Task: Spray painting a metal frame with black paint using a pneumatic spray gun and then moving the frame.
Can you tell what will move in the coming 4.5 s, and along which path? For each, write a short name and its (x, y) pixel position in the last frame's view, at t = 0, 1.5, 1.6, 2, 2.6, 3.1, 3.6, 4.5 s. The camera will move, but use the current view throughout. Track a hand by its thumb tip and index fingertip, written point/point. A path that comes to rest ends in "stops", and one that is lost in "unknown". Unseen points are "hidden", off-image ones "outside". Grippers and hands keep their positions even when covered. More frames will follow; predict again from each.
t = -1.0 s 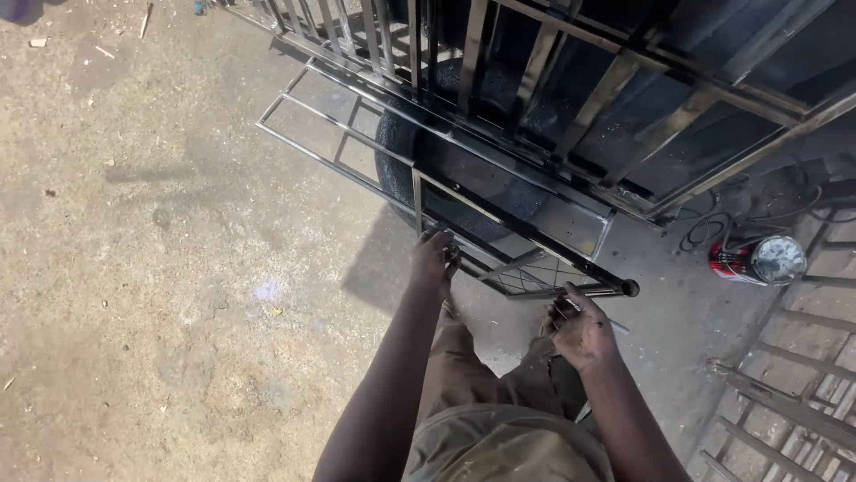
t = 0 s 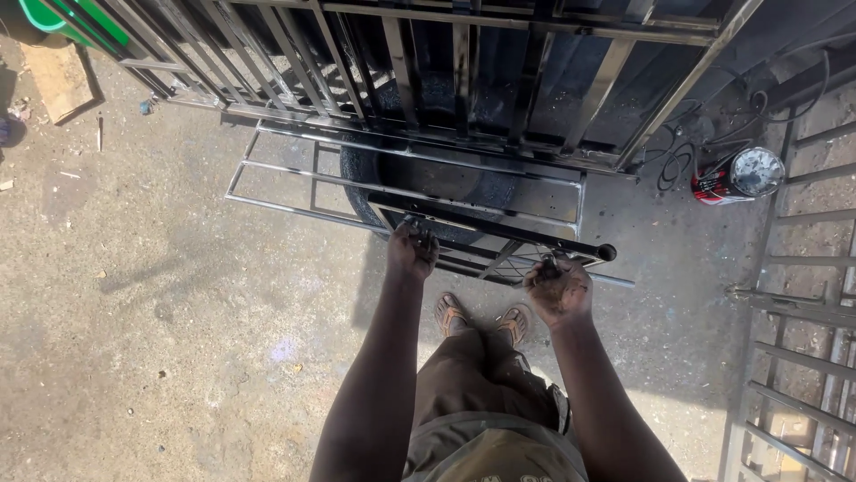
small black metal frame with crossed wires: (488, 241) outside outside outside outside outside outside outside
right hand: (557, 261)/(554, 263) outside outside outside outside outside outside outside

